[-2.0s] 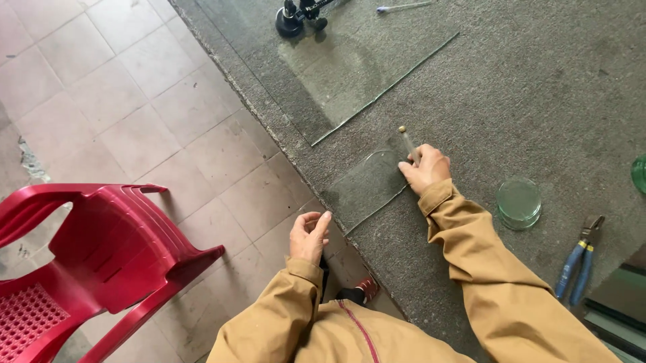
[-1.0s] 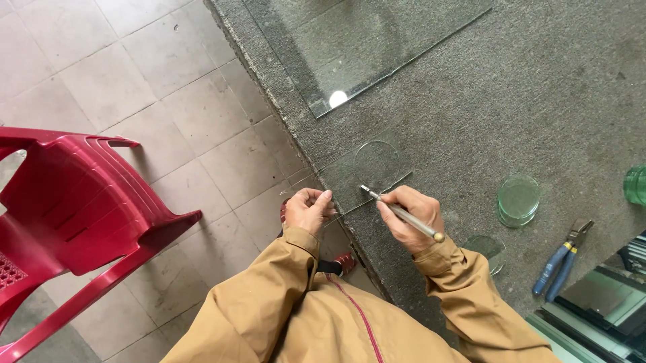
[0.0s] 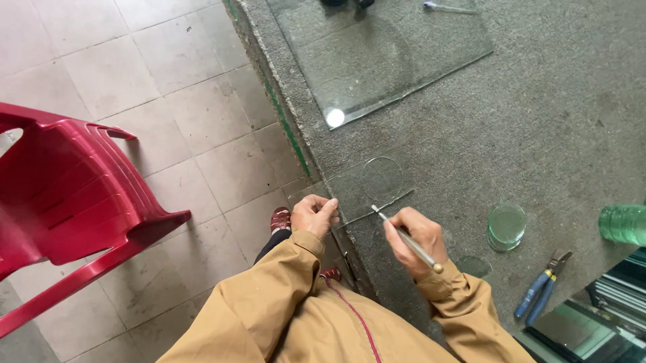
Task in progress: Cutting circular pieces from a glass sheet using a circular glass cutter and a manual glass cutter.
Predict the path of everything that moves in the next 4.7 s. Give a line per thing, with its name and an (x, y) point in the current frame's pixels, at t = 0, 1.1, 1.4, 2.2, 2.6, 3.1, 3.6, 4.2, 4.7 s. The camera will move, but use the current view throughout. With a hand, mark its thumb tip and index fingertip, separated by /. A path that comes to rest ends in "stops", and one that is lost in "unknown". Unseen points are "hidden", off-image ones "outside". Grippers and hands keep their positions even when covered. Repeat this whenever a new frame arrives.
manual glass cutter with brass end: (409, 240) (421, 201) (378, 208) (540, 318) outside outside outside (439, 323) (432, 316)
clear glass piece with scored circle: (348, 195) (333, 200) (324, 203) (505, 294) (543, 339) (514, 331) (385, 260) (369, 256) (373, 256)
clear glass piece with scored circle: (385, 179) (377, 184) (371, 187) (374, 179) stops
left hand: (336, 199)/(331, 204) (334, 202)/(332, 207) (323, 206)/(320, 210) (470, 289)/(473, 290) (527, 355)/(523, 350) (510, 323)/(506, 319) (376, 250)/(365, 244) (363, 253)/(352, 256) (368, 256)/(357, 261)
right hand: (389, 219)/(392, 230) (398, 187)/(388, 182) (389, 210)/(379, 183) (481, 275)/(467, 266) (541, 310)/(534, 303) outside outside (423, 303)/(422, 305) (417, 296)/(421, 305)

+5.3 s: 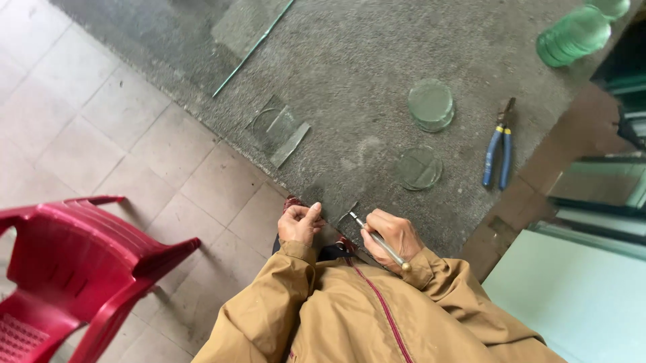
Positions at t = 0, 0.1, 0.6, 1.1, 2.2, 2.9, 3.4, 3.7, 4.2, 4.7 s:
manual glass cutter with brass end: (381, 241) (401, 245) (509, 277) (541, 303) (595, 298) (600, 299) (572, 323) (551, 314) (555, 314) (474, 256)
clear glass piece with scored circle: (328, 202) (329, 201) (490, 222) (525, 247) (537, 251) (542, 258) (569, 258) (562, 222) (423, 164) (413, 159)
curved glass offcut: hidden hidden hidden hidden hidden (520, 274) (557, 289) (525, 278) hidden hidden
left hand: (317, 204)/(311, 212) (316, 204)/(311, 211) (479, 216)/(472, 216) (521, 239)/(511, 235) (532, 250)/(524, 248) (539, 254)/(534, 252) (561, 262)/(555, 257) (550, 226)/(545, 223) (410, 162)/(405, 160) (291, 135)/(264, 123)
right hand: (363, 229)/(373, 236) (384, 231)/(388, 237) (513, 291)/(511, 279) (544, 310)/(537, 300) (595, 309)/(589, 300) (603, 308)/(602, 302) (566, 302)/(558, 309) (535, 297)/(530, 301) (548, 290)/(543, 287) (459, 264)/(453, 260)

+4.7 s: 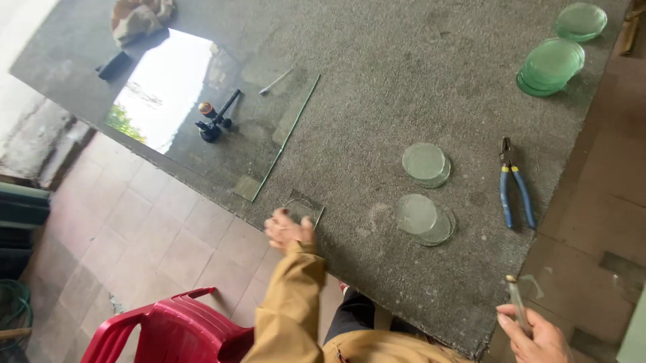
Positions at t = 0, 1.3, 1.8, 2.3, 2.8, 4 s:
manual glass cutter with brass end: (519, 308) (601, 316) outside outside outside (643, 328)
clear glass piece with scored circle: (301, 212) (549, 257) (600, 263) (609, 264) (617, 272) (614, 263)
left hand: (308, 218)/(286, 213) (529, 265)/(517, 264) (575, 271)/(563, 269) (580, 267)/(569, 263) (584, 270)/(580, 270) (584, 262)/(580, 262)
right hand: (503, 319)/(497, 315) (629, 342)/(625, 341) outside outside outside outside

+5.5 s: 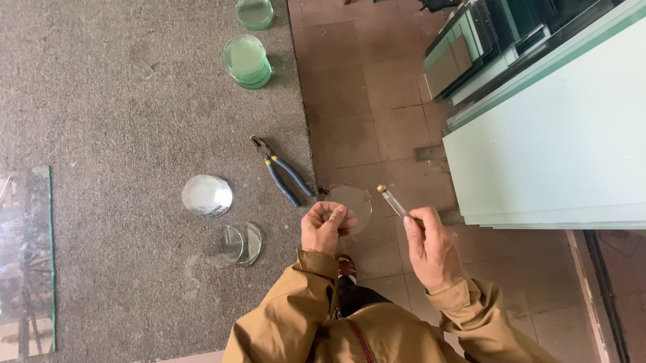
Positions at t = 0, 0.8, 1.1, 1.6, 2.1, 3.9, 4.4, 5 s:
manual glass cutter with brass end: (399, 207) (345, 238) (273, 221) (226, 185) stops
clear glass piece with scored circle: (347, 210) (229, 263) (203, 265) (227, 252) hidden hidden hidden hidden
stack of greenish glass discs: (207, 195) (207, 195) (207, 195) (207, 195) (207, 195) (186, 199) (181, 219) (179, 213)
thin pile of clear glass discs: (242, 244) (242, 244) (242, 244) (244, 244) (226, 240) hidden hidden hidden
left hand: (344, 206)/(343, 210) (223, 263)/(219, 265) (193, 268)/(193, 269) (212, 254)/(196, 243) (216, 256)/(205, 242) (147, 198)/(140, 183) (184, 235)/(167, 198) (177, 221)/(172, 211)
right hand: (408, 219)/(407, 219) (358, 249)/(359, 243) (300, 235)/(289, 216) (252, 245)/(267, 228) (225, 247)/(236, 250) (198, 214)/(209, 198) (190, 225)/(181, 200) (181, 217)/(184, 204)

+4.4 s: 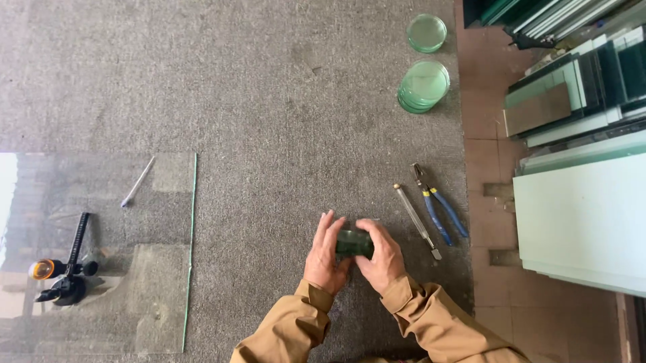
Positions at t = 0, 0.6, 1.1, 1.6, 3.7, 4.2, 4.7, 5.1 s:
stack of greenish glass discs: (353, 243) (349, 236) (384, 152) (365, 137) stops
white pen with blue cap: (138, 182) (138, 182) (138, 182) (138, 182) (138, 182) (138, 182) (138, 182) (260, 195)
left hand: (347, 258)/(343, 218) (344, 243)/(335, 230) (346, 229)/(326, 207) (323, 284)/(307, 265) unknown
right hand: (358, 249)/(358, 223) (354, 241)/(356, 227) (391, 146)/(394, 154) (410, 141)/(421, 135) (135, 292)/(134, 298) (233, 325)/(233, 328) (249, 274)/(249, 275) (264, 195)/(267, 203)

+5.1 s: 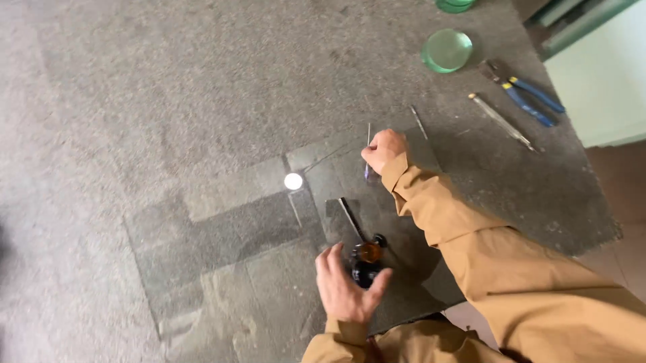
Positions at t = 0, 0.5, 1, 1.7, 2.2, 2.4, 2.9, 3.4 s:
white pen with blue cap: (368, 151) (278, 173) stops
black circular glass cutter with amber knob: (366, 257) (372, 256) (375, 259) (424, 155) (414, 146) (416, 144) (420, 145) (424, 145)
left hand: (388, 272)/(340, 245) (392, 281)/(351, 248) (375, 276)/(361, 251) (416, 159)/(409, 130) (418, 151)/(396, 117) (413, 146)/(392, 116) (417, 147)/(399, 118) (410, 135)/(389, 124)
right hand: (369, 151)/(376, 158) (337, 174)/(336, 175) (395, 232)/(393, 229) (464, 146)/(461, 145) (460, 119)/(462, 114) (459, 118)/(461, 114) (464, 114)/(464, 114) (468, 108)/(459, 114)

